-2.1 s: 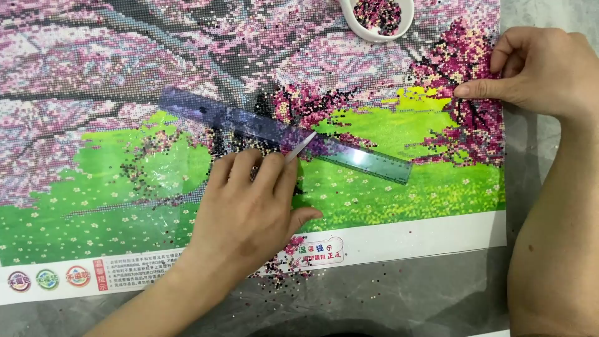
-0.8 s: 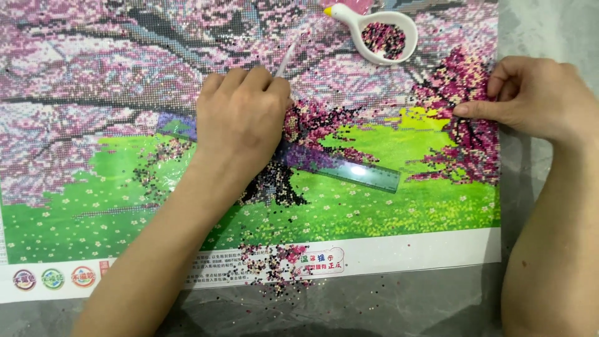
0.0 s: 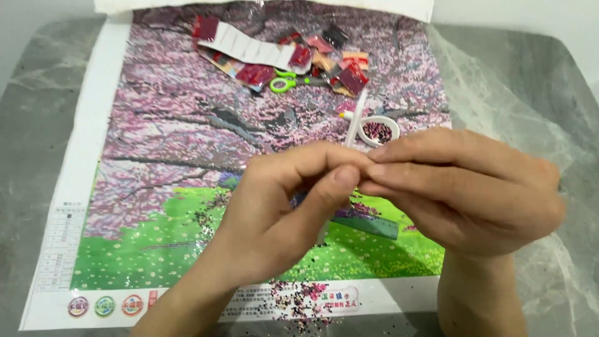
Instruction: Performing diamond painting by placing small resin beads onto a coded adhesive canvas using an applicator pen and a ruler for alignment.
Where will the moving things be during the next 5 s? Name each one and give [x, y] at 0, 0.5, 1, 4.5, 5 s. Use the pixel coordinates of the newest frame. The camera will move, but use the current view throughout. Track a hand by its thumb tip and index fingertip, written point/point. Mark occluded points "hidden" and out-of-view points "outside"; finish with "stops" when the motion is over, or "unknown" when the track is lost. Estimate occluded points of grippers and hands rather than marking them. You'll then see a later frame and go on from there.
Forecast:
translucent white applicator pen: [352, 136] [254, 243] [303, 226] hidden hidden
left hand: [353, 174]/[377, 173] [260, 284]/[349, 214] [336, 238]/[362, 220] unknown
right hand: [363, 180]/[380, 164] [413, 200]/[456, 185] [405, 215]/[455, 196] unknown

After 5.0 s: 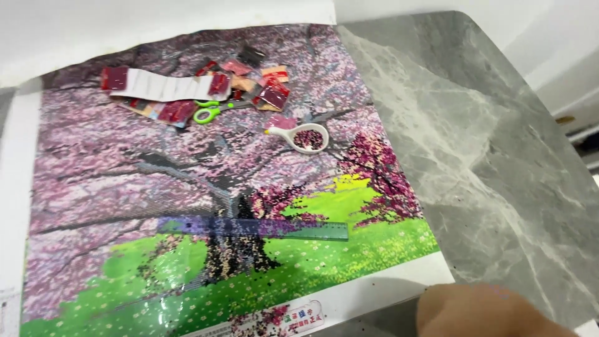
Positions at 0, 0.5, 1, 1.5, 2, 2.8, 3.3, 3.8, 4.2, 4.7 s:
translucent white applicator pen: hidden outside outside outside [106, 310] [147, 285] [157, 278] [155, 272] [144, 274] [149, 278]
right hand: [377, 270]/[386, 285] [371, 318]/[373, 280] [282, 258]/[339, 194] [283, 251]/[333, 179] [293, 257]/[348, 197] [287, 256]/[310, 252] [282, 253]/[299, 242] [277, 258]/[292, 231] [292, 263]/[307, 245] [289, 254]/[304, 232]

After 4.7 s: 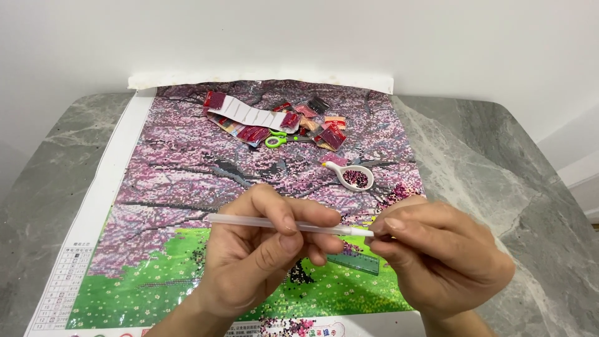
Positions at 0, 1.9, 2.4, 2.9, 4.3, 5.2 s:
translucent white applicator pen: [292, 226] [287, 210] [279, 203] [281, 207] [293, 215] [294, 216]
left hand: [293, 237]/[286, 232] [291, 219]/[283, 210] [283, 210]/[274, 200] [287, 214]/[276, 204] [303, 227]/[293, 216] [304, 225]/[292, 217]

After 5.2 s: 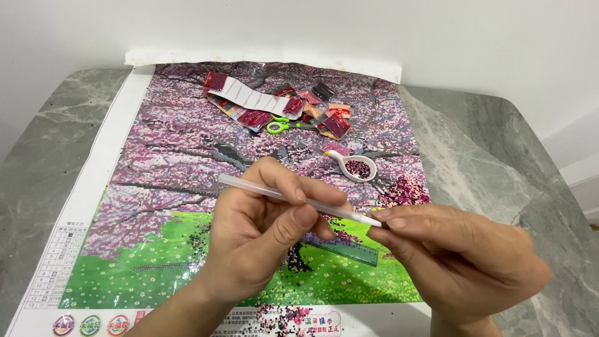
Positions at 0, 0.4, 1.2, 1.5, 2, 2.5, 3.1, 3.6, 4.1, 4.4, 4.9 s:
translucent white applicator pen: [299, 201] [301, 201] [298, 198] [299, 197] [300, 199] [301, 200] [304, 199] [297, 197] [296, 196] [304, 199] [327, 210]
left hand: [310, 212]/[298, 203] [314, 213]/[300, 203] [309, 211]/[297, 202] [306, 207]/[294, 199] [310, 210]/[297, 200] [313, 213]/[298, 204] [309, 210]/[294, 201] [299, 206]/[284, 196] [300, 205]/[285, 196] [309, 210]/[298, 200] [356, 226]/[362, 222]
right hand: [369, 226]/[398, 220] [364, 226]/[391, 218] [362, 225]/[389, 216] [364, 227]/[398, 209] [368, 231]/[406, 222] [363, 228]/[390, 223] [369, 232]/[390, 225] [372, 224]/[402, 208] [366, 230]/[389, 216] [423, 198]/[445, 190] [378, 263]/[382, 257]

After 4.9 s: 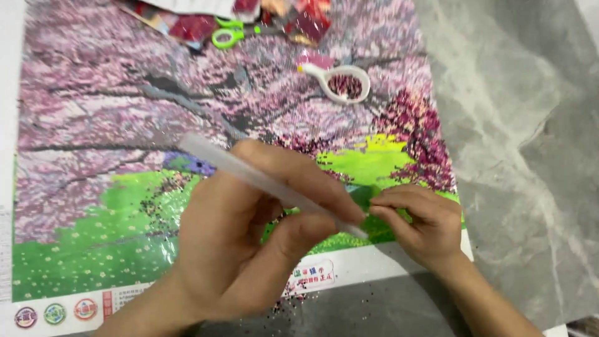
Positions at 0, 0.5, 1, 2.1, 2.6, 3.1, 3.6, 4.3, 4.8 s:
translucent white applicator pen: [276, 187] [269, 224] [304, 219] [301, 221] [299, 181] [296, 152] [323, 178] [325, 179] [323, 174]
transparent purple-green ruler: [271, 183] [271, 183] [271, 183] [271, 183] [272, 172] [266, 165] stops
left hand: [327, 215]/[340, 199] [296, 231]/[294, 221] [315, 220]/[319, 215] [313, 218]/[316, 216] [321, 184]/[321, 178] [319, 158]/[317, 152] [332, 178]/[337, 175] stops
right hand: [372, 208]/[377, 200] [355, 211]/[359, 208] [343, 218]/[339, 219] [353, 214]/[345, 213] [376, 189]/[355, 186] [368, 190]/[351, 186] [372, 185]/[347, 184] stops

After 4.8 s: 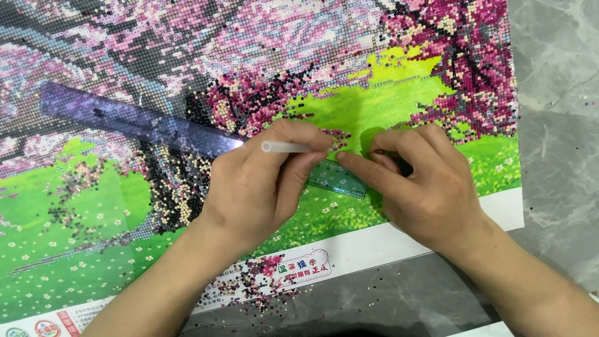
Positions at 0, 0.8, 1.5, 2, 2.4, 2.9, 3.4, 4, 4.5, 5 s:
translucent white applicator pen: [298, 148] [289, 138] [295, 139] [296, 136] [278, 140] [299, 199] [295, 221] [325, 224] [302, 221] [209, 301]
left hand: [314, 152]/[321, 141] [314, 145]/[315, 134] [314, 148]/[318, 138] [315, 145]/[316, 137] [313, 154]/[315, 139] [332, 209]/[334, 193] [331, 244]/[338, 223] [333, 233]/[341, 218] [324, 232]/[328, 216] [250, 299]/[249, 279]
right hand: [382, 147]/[341, 153] [383, 146]/[342, 152] [385, 146]/[342, 152] [384, 146]/[342, 151] [383, 155]/[357, 155] [369, 194]/[385, 164] [363, 186]/[372, 160] [366, 176]/[363, 157] [365, 175]/[361, 158] [358, 174]/[354, 158]

